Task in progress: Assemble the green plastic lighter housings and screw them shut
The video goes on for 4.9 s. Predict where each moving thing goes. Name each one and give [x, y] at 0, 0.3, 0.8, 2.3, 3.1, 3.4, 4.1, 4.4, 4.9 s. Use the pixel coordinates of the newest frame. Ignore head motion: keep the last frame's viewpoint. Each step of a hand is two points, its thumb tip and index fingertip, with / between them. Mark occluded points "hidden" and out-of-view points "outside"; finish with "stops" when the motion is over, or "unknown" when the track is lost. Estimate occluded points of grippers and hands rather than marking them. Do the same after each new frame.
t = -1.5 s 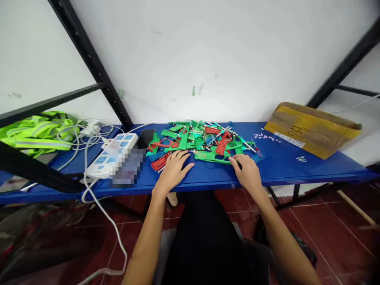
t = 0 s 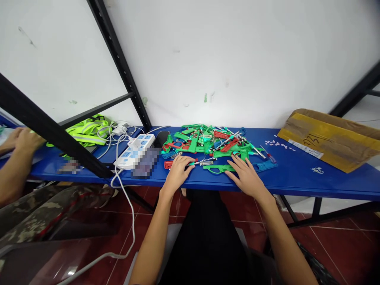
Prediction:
green lighter housing half: [221, 169] [220, 168] [210, 166] stops
metal nozzle tube with teal collar and wires: [190, 164] [190, 157] [188, 154] [189, 164] stops
left hand: [193, 163]/[196, 161] [192, 156]/[196, 155] [190, 155]/[193, 150] [192, 166]/[194, 162] [192, 167]/[194, 163] [193, 167]/[199, 164] [194, 167]/[197, 167] stops
right hand: [226, 172]/[226, 161] [227, 171]/[224, 164] [214, 167]/[212, 157] [219, 173]/[214, 164] [213, 150]/[212, 151] [211, 175]/[212, 167] [216, 166]/[212, 164] [215, 169]/[211, 168] [215, 169]/[211, 168]

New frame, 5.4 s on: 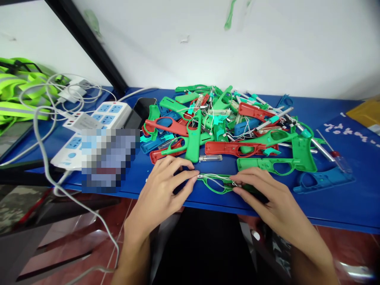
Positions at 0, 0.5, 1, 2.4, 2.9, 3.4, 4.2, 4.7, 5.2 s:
metal nozzle tube with teal collar and wires: [184, 177] [186, 177] [183, 183] [186, 178] [183, 179] [179, 184] [182, 186] [181, 182] [184, 179]
left hand: [194, 177]/[201, 176] [197, 175]/[202, 173] [214, 184]/[216, 177] [216, 178]/[219, 179] [220, 186]/[218, 184] [218, 180]/[221, 175] [218, 170]/[218, 173] [223, 170]/[216, 174] [217, 173]/[214, 175]
right hand: [237, 188]/[228, 181] [237, 188]/[228, 179] [236, 191]/[227, 183] [239, 187]/[231, 189] [240, 188]/[227, 186] [238, 187]/[230, 183] [236, 182]/[234, 186] stops

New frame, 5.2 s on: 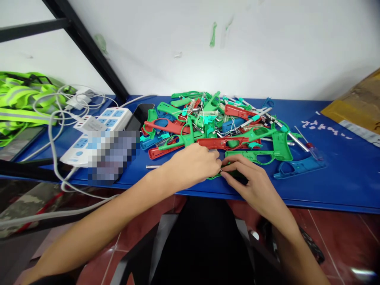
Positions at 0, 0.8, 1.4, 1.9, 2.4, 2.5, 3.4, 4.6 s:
small teal igniter trigger with wire: hidden hidden hidden hidden [206, 131] [199, 138] [207, 169] [212, 171]
left hand: [208, 165]/[206, 168] [205, 164]/[206, 166] [212, 163]/[209, 163] [210, 140]/[208, 138] [205, 131]/[205, 131] [202, 138]/[203, 135] [200, 167]/[203, 167] [210, 171]/[207, 171]

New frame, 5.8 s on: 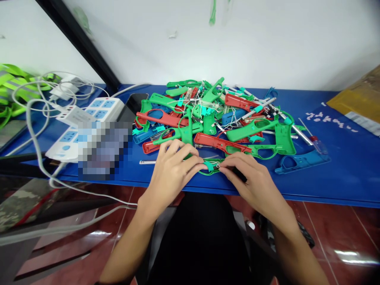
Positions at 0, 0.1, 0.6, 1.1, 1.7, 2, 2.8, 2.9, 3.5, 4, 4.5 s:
right hand: [222, 168]/[219, 171] [221, 169]/[220, 172] [224, 167]/[218, 170] [224, 168]/[220, 171] [228, 167]/[222, 162] [234, 177]/[219, 169] [230, 180]/[213, 166] [231, 180]/[213, 166] [231, 180]/[210, 167] [229, 181]/[207, 166] [225, 181]/[207, 167]

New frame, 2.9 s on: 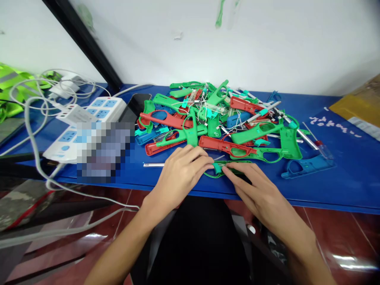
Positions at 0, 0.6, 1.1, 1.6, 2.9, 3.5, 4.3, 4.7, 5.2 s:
green lighter housing half: [227, 169] [223, 168] [224, 168] [225, 169] [225, 170] [224, 177] [230, 177] [226, 175] [225, 174]
small teal igniter trigger with wire: [217, 168] [214, 164] [215, 165] [216, 167] [216, 168] [219, 171] [219, 176] [219, 175] [218, 169]
left hand: [214, 164]/[212, 164] [207, 162]/[212, 163] [209, 161]/[212, 162] [211, 171]/[212, 164] [210, 172]/[212, 165] [213, 170]/[214, 168] [202, 180]/[215, 174] [198, 183]/[214, 173] [213, 178]/[217, 166]
right hand: [236, 184]/[218, 169] [236, 184]/[215, 171] [234, 185]/[212, 169] [230, 186]/[212, 171] [237, 188]/[215, 175] [229, 183]/[218, 182] [238, 187]/[227, 183] [241, 183]/[225, 180] [240, 180]/[219, 173]

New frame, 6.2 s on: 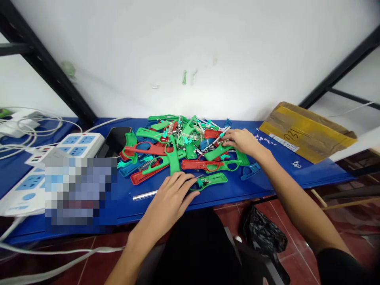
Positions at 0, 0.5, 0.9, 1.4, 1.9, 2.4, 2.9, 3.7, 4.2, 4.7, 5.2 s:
green lighter housing half: [207, 181] [208, 189] [209, 192] [207, 188] stops
clear lighter gas tank: hidden hidden [227, 132] [219, 146] [181, 176] [185, 174] [189, 177] [195, 188] [199, 191] [201, 194] [204, 196]
tiny pale pink plastic piece: hidden hidden hidden hidden hidden [258, 137] [244, 142] [204, 185] [205, 191] [206, 193] [208, 195]
left hand: [198, 192]/[198, 181] [189, 188]/[196, 183] [202, 199]/[198, 188] [205, 196]/[200, 173] [187, 175]/[186, 172] [182, 178]/[190, 172] [191, 179]/[195, 175] [201, 190]/[203, 184] [203, 194]/[211, 184] [205, 198]/[213, 184] [205, 201]/[216, 185]
right hand: [222, 142]/[221, 141] [230, 139]/[227, 138] [230, 139]/[228, 140] [226, 149]/[223, 150] [219, 160]/[212, 158] [256, 139]/[256, 141] [247, 144]/[242, 139] [206, 187]/[204, 185] [206, 193]/[208, 193] [207, 195]/[209, 196] [211, 195]/[214, 200]

